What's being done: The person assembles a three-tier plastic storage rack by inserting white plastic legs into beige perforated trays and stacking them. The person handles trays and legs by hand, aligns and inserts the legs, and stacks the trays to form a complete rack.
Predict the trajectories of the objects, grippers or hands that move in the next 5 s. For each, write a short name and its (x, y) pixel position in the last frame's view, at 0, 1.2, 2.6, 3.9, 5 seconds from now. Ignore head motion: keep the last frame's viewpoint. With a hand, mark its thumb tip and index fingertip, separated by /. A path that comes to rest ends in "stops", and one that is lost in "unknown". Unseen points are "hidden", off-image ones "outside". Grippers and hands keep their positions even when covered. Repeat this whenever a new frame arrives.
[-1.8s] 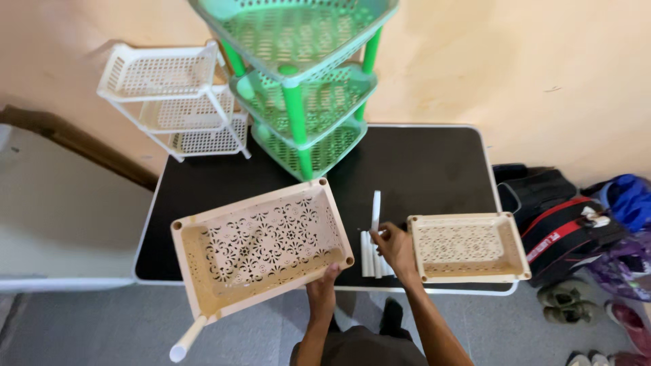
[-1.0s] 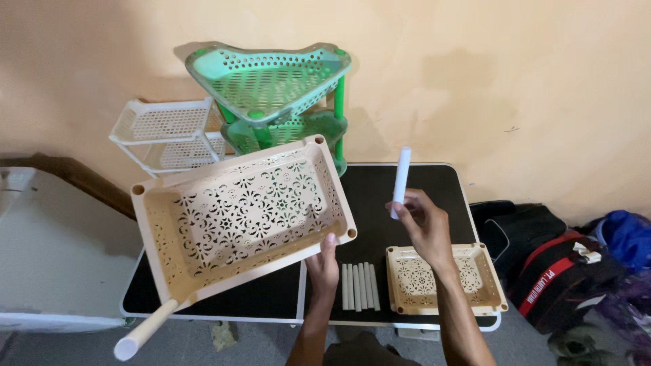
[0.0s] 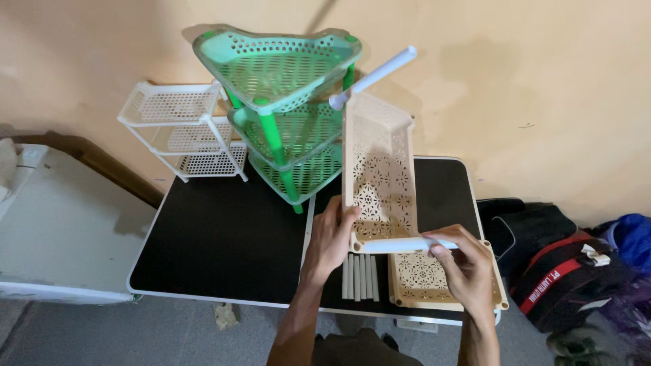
beige perforated tray with feet: (380, 173) (383, 181) (360, 226) (236, 286) (393, 158)
white plastic leg: (407, 245) (406, 264) (263, 305) outside (343, 124)
white plastic leg: (345, 278) hidden hidden (343, 268) (460, 194)
left hand: (355, 204)/(354, 204) (371, 219)/(364, 213) (343, 309)/(341, 288) (267, 356)/(259, 337) (371, 210)/(345, 175)
right hand: (430, 246)/(427, 234) (433, 263)/(420, 241) (464, 225)/(448, 204) (337, 284)/(346, 283) (462, 224)/(465, 203)

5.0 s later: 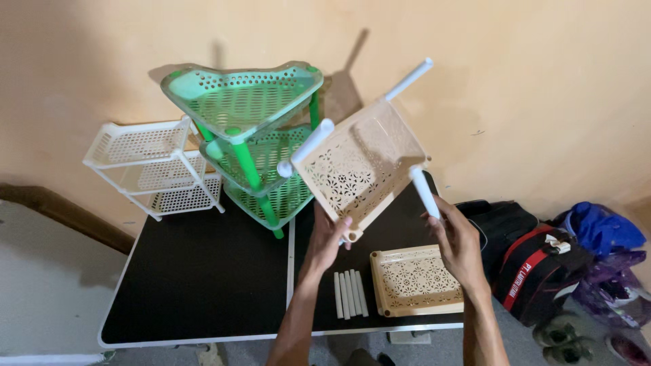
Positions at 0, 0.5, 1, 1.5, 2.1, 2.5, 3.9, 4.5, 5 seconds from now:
beige perforated tray with feet: (361, 168) (366, 193) (361, 193) (368, 201) (382, 211) (336, 233) (208, 330) (238, 201) (286, 148)
white plastic leg: (311, 142) (358, 126) (384, 136) (357, 145) (336, 136) (292, 165) (102, 316) (101, 146) (274, 26)
white plastic leg: (424, 193) (393, 220) (381, 234) (381, 226) (311, 242) (261, 279) hidden (148, 307) (216, 109)
white plastic leg: (338, 295) (338, 295) (338, 295) (338, 295) (338, 295) hidden (327, 288) (406, 195) (399, 230)
left hand: (347, 218)/(320, 189) (346, 195)/(327, 180) (354, 207)/(335, 195) (346, 214)/(335, 206) (282, 218)/(315, 204) (375, 290)/(379, 275) (278, 336)/(263, 326) (318, 230)/(301, 211) (328, 219)/(317, 203)
right hand: (430, 220)/(430, 201) (416, 230)/(403, 212) (408, 242)/(397, 221) (424, 224)/(413, 208) (449, 221)/(445, 211) (402, 245)/(402, 234) (328, 300)/(335, 298) (402, 215)/(405, 194) (413, 241)/(412, 224)

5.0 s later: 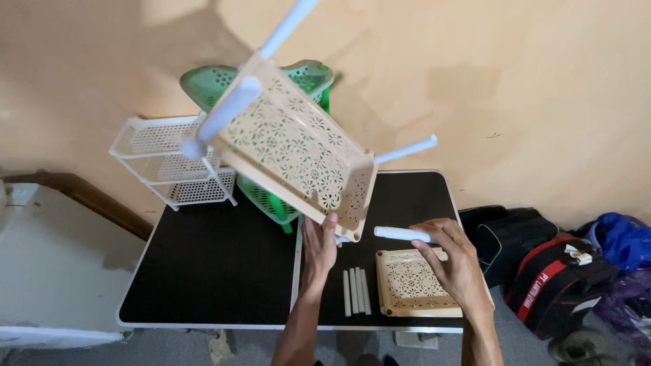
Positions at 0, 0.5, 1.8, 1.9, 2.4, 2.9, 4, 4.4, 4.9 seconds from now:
beige perforated tray with feet: (295, 147) (352, 170) (387, 205) (386, 212) (417, 264) (415, 222) (285, 276) (287, 285) (301, 287)
white plastic leg: (288, 26) (383, 75) (441, 132) (456, 137) (513, 204) (470, 154) (331, 236) (333, 247) (340, 249)
white plastic leg: (229, 107) (329, 78) (373, 129) (364, 125) (413, 162) (335, 197) (232, 242) (244, 246) (252, 250)
white plastic leg: (403, 234) (396, 245) (382, 285) (344, 288) (343, 305) (356, 281) (225, 310) (232, 305) (243, 307)
left hand: (333, 219)/(324, 203) (353, 213)/(349, 208) (356, 239)/(362, 243) (347, 242)/(357, 245) (359, 271)/(361, 276) (362, 246)/(348, 230) (225, 285)/(229, 279) (237, 288)/(241, 284) (207, 292)/(206, 290)
right hand: (416, 246)/(417, 229) (411, 257)/(408, 239) (475, 265)/(475, 238) (520, 240)/(522, 215) (469, 241)/(484, 211) (471, 256)/(497, 235) (328, 275)/(327, 276) (331, 284)/(331, 283) (354, 278)/(353, 272)

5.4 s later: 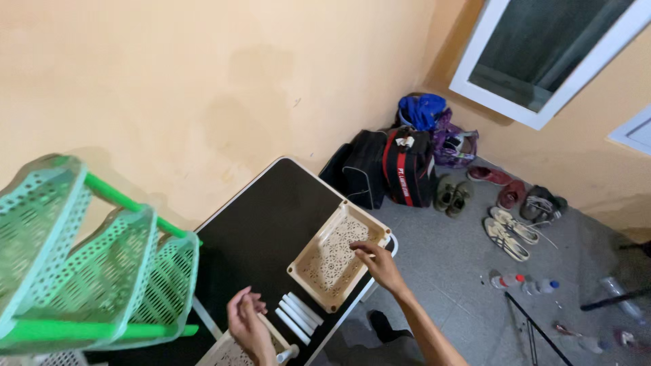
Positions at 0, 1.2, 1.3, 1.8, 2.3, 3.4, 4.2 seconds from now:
beige perforated tray with feet: (239, 351) (239, 351) (239, 351) (239, 351) (239, 351) outside (237, 357)
beige perforated tray: (338, 254) (345, 241) (340, 233) (194, 315) outside outside (240, 294)
white plastic leg: outside outside outside outside hidden outside (131, 331)
left hand: (247, 299)/(250, 291) (315, 271)/(313, 276) (305, 265)/(304, 269) outside outside outside outside
right hand: (356, 252)/(351, 246) (386, 212)/(387, 206) (384, 205)/(385, 199) (253, 250)/(250, 242) (182, 319)/(182, 308) outside (210, 314)/(188, 277)

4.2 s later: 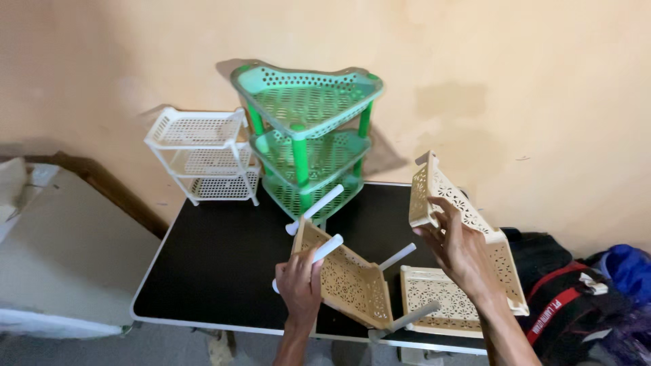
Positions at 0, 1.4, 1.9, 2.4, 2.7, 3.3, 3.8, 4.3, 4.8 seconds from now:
beige perforated tray with feet: (348, 280) (403, 238) (395, 243) (395, 236) (384, 231) (387, 244) (382, 218) (382, 244) (380, 225)
beige perforated tray: (468, 234) (490, 221) (472, 256) (475, 254) (469, 244) (467, 256) (468, 237) (456, 266) (467, 258)
white plastic leg: (398, 255) hidden (437, 233) (461, 187) (436, 168) (440, 177) (427, 161) (429, 186) (421, 185)
white plastic leg: (323, 201) (423, 160) (432, 199) (418, 204) (422, 213) (410, 224) (404, 248) (417, 316) (418, 325)
white plastic leg: (325, 249) (442, 228) (448, 292) (434, 302) (425, 300) (425, 316) (425, 314) (427, 340) hidden
left hand: (321, 260)/(316, 246) (439, 235)/(439, 224) (442, 297)/(448, 282) (442, 253)/(443, 225) (432, 223)/(443, 195) (433, 234)/(434, 212) (425, 253)/(426, 235) (438, 322)/(446, 309) (435, 273)/(433, 256)
right hand: (419, 230)/(433, 196) (487, 237)/(502, 196) (472, 207)/(471, 198) (472, 214)/(470, 197) (457, 226)/(463, 199) (461, 226)/(463, 217) (468, 234)/(458, 220) (456, 190)/(462, 188) (462, 199)/(463, 181)

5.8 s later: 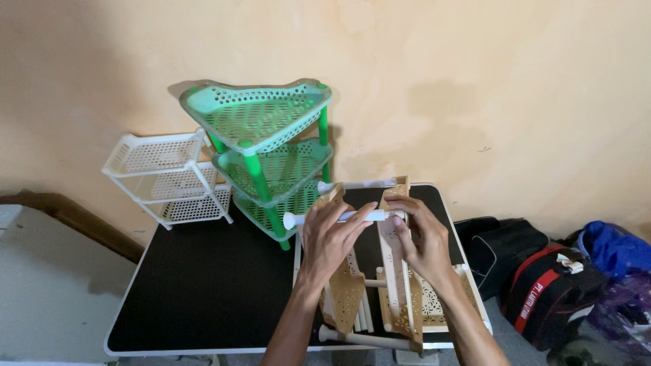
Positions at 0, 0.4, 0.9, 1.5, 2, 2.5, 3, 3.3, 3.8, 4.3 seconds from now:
beige perforated tray with feet: (341, 274) (327, 242) (332, 228) (342, 251) (336, 278) (324, 281) (328, 276) (326, 267) (319, 281) (358, 294)
beige perforated tray: (400, 266) (393, 243) (395, 232) (401, 259) (389, 271) (376, 273) (375, 269) (377, 265) (369, 239) (358, 238)
white plastic leg: (364, 216) (363, 219) (362, 247) (383, 303) (362, 327) (349, 326) (352, 322) (354, 322) (335, 315) (306, 315)
white plastic leg: (376, 341) (377, 316) (389, 301) hidden hidden hidden hidden hidden hidden hidden
left hand: (368, 225)/(373, 202) (370, 229)/(372, 208) (372, 245)/(369, 233) (390, 294)/(380, 272) (364, 240)/(357, 220) (355, 241)/(356, 218) (356, 240)/(354, 219) (357, 247)/(355, 226) (300, 231)/(301, 218) (282, 233)/(281, 220)
right hand: (395, 217)/(393, 202) (392, 215)/(389, 202) (404, 214)/(411, 175) (392, 214)/(389, 202) (380, 226)/(377, 218) (380, 224)/(373, 223) (380, 225)/(372, 216) (379, 234)/(370, 226) (420, 213)/(414, 196) (455, 221)/(432, 224)

